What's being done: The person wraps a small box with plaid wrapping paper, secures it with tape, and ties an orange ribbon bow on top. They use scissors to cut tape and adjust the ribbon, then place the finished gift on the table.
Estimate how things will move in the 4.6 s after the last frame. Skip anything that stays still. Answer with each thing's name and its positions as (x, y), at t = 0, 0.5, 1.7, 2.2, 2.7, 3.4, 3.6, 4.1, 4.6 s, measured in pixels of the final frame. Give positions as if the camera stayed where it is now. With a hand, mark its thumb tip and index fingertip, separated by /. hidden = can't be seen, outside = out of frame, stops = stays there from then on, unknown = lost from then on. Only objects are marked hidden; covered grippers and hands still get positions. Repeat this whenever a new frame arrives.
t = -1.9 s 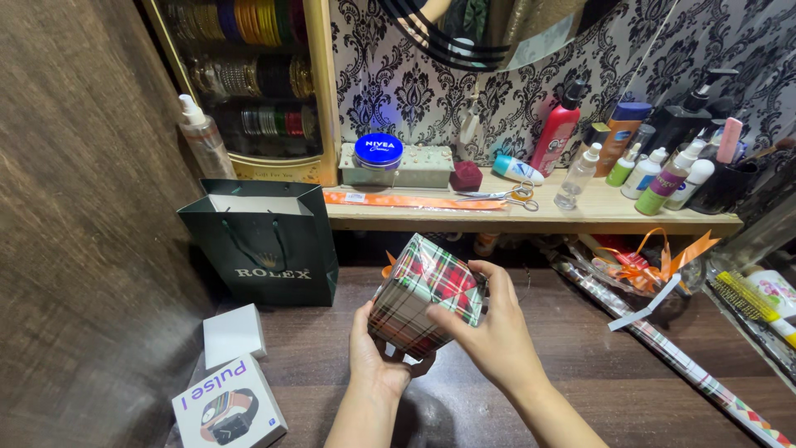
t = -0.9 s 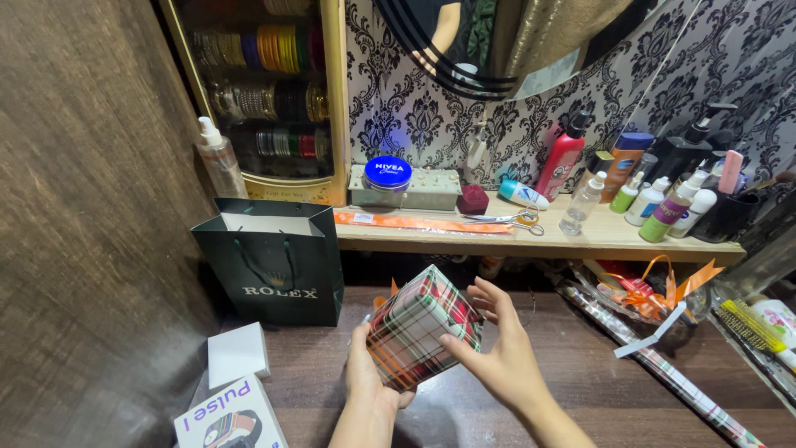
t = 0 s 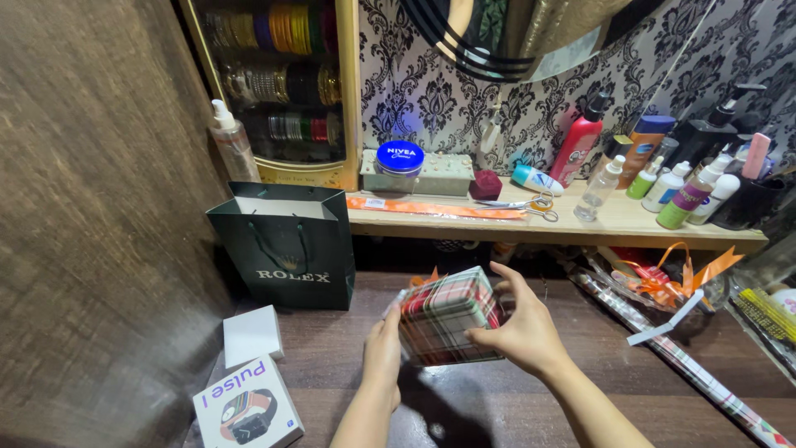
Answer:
plaid wrapped gift box: (450, 319) (454, 350) hidden hidden hidden (473, 358) stops
small yellow tape roll: (541, 204) (541, 204) hidden (550, 182) (558, 188) (537, 195) (519, 216) (499, 243) (486, 246)
flat orange ribbon packet: (433, 209) (433, 209) (433, 209) (417, 220) (395, 214) (414, 212) stops
left hand: (394, 306)/(405, 321) (403, 311)/(386, 301) (510, 212)/(518, 196) (520, 226)/(513, 204) (492, 211)/(493, 194) (510, 208)/(514, 200) (494, 227)/(501, 221) (474, 247)/(481, 238) (456, 255)/(462, 241)
right hand: (469, 335)/(494, 266) (477, 361)/(462, 292) (543, 200)/(538, 188) (538, 217)/(547, 208) (557, 210)/(553, 195) (550, 210)/(538, 195) (531, 236)/(515, 218) (505, 251)/(502, 243) (486, 255)/(476, 251)

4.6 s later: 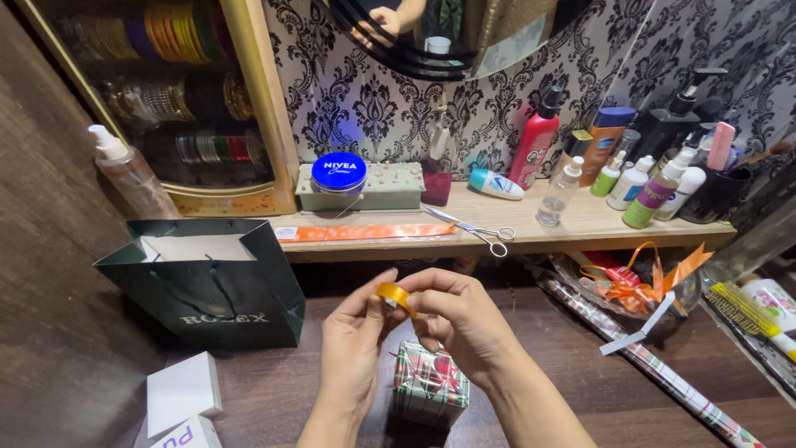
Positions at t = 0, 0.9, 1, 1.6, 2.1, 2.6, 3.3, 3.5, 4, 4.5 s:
small yellow tape roll: (396, 299) (417, 309) (419, 307) (425, 308) (428, 311) (431, 317) (435, 315) (430, 314) (429, 322) (429, 310)
left hand: (384, 295)/(394, 276) (416, 316)/(415, 293) (415, 319)/(416, 296) (425, 319)/(420, 291) (437, 329)/(432, 296) (431, 332)/(428, 306) (426, 324)/(428, 302) (427, 326)/(427, 303) (431, 330)/(431, 316) (427, 315)/(428, 297)
right hand: (414, 297)/(404, 291) (438, 307)/(437, 299) (438, 308)/(438, 299) (447, 308)/(451, 291) (445, 315)/(455, 297) (448, 314)/(459, 301) (458, 317)/(459, 299) (454, 315)/(459, 298) (440, 321)/(452, 302) (454, 316)/(456, 293)

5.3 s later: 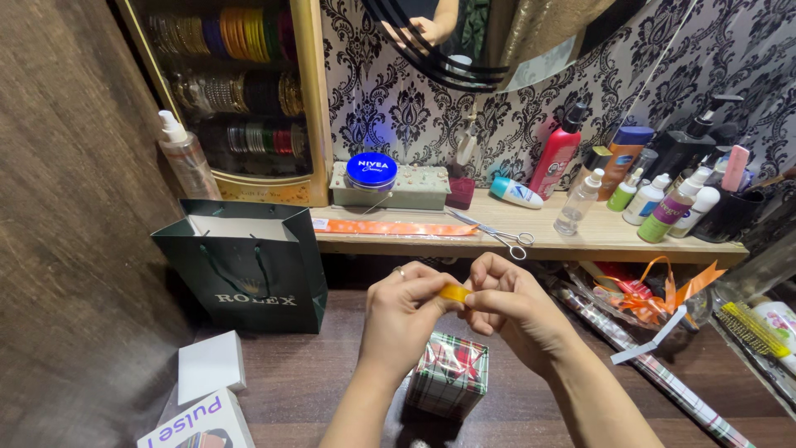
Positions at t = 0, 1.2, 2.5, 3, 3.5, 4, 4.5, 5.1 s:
left hand: (455, 298)/(457, 280) (458, 313)/(459, 293) (447, 308)/(446, 293) (448, 305)/(446, 295) (432, 297)/(442, 283) (444, 309)/(450, 293) (452, 311)/(458, 291) (450, 310)/(458, 292)
right hand: (471, 298)/(481, 281) (462, 302)/(476, 291) (483, 302)/(494, 287) (475, 275)/(461, 288) (464, 311)/(443, 305) (467, 308)/(457, 308) (469, 309)/(458, 306) (468, 311)/(463, 312)

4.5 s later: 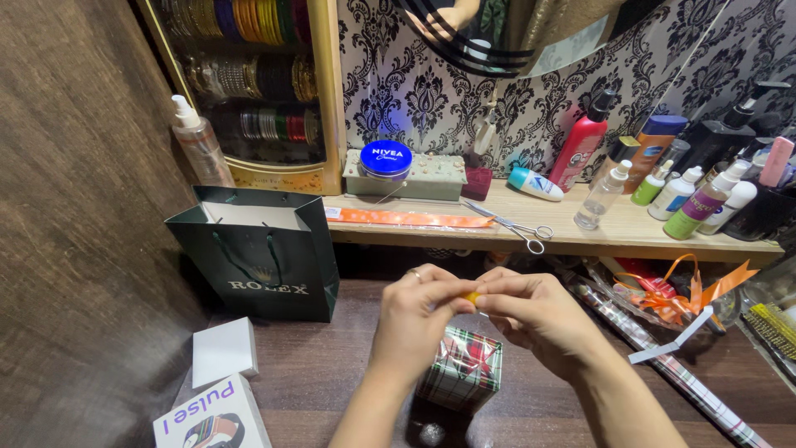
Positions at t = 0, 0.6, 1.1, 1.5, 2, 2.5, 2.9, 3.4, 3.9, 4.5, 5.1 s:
small yellow tape roll: (470, 297) (469, 300) (466, 300) (471, 292) (461, 287) (456, 287) (458, 290) (462, 281) (472, 266) (468, 220) (467, 220)
silver scissors: (512, 225) (512, 225) (512, 225) (512, 225) (512, 225) (512, 225) (512, 225) (512, 225) (512, 225) (497, 222) (539, 261)
left hand: (466, 303)/(472, 283) (463, 302)/(473, 284) (457, 304)/(467, 285) (468, 302)/(466, 279) (472, 306)/(462, 280) (475, 314)/(446, 280) (472, 315)/(450, 287) (477, 286)/(457, 271) (481, 262)/(480, 250) (471, 248)/(465, 222) (468, 244)/(465, 218)
right hand: (483, 301)/(471, 298) (482, 303)/(477, 304) (482, 305)/(471, 303) (486, 281)/(470, 286) (475, 282)/(474, 283) (475, 288)/(468, 279) (473, 287)/(476, 288) (487, 267)/(486, 271) (503, 232)/(500, 236) (535, 240)/(527, 230) (572, 292)/(557, 273)

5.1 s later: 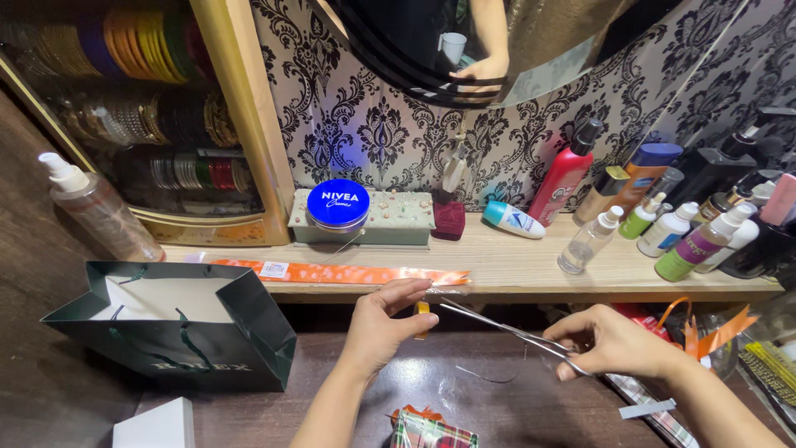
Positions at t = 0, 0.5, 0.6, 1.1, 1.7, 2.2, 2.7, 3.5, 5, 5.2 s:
plaid wrapped gift box: (433, 432) (433, 432) (433, 432) (433, 432) (433, 432) (433, 432) (443, 443) outside outside outside
small yellow tape roll: (422, 319) (427, 329) (428, 328) (443, 350) (428, 411) (328, 446) outside stops
silver scissors: (520, 333) (530, 316) (535, 296) (502, 255) (511, 275) stops
left hand: (433, 324)/(430, 287) (438, 331)/(431, 277) (439, 331)/(427, 272) (455, 359)/(445, 281) (437, 432)/(431, 347) outside/(327, 441) outside/(425, 443) outside outside outside
right hand: (558, 379)/(541, 345) (549, 349)/(540, 329) (547, 332)/(550, 315) (499, 291)/(500, 291) (455, 359)/(457, 369) outside outside outside outside outside

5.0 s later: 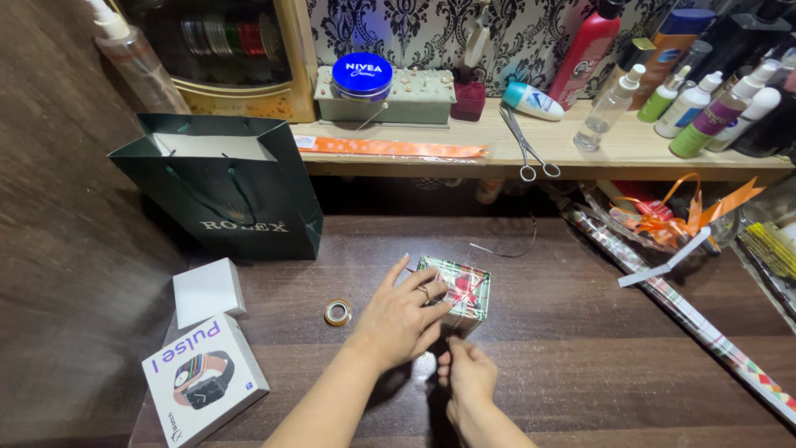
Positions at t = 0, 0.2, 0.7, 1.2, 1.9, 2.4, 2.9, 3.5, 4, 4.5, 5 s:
plaid wrapped gift box: (453, 296) (452, 301) (454, 302) (453, 299) (468, 288) (468, 288) (468, 288) (464, 270) (417, 220) (404, 207) (394, 207)
small yellow tape roll: (337, 312) (337, 312) (337, 312) (358, 285) (387, 247) (486, 190) (546, 154) (544, 143) stops
left hand: (437, 326)/(447, 309) (439, 319)/(442, 315) (437, 316)/(449, 304) (369, 342)/(373, 298) (395, 258)/(386, 245) (490, 196)/(470, 186) (506, 264)/(446, 220) (481, 292)/(431, 225) (437, 264)/(406, 199) (415, 256)/(387, 203) (407, 258)/(378, 209)
right hand: (448, 340)/(442, 342) (457, 344)/(451, 344) (488, 313)/(494, 299) (470, 332)/(486, 270) (473, 259)/(483, 195) (498, 194)/(489, 178) (558, 161)/(558, 153) (552, 186)/(554, 159) (467, 205)/(463, 184) (448, 205)/(445, 186) (452, 181)/(453, 174)

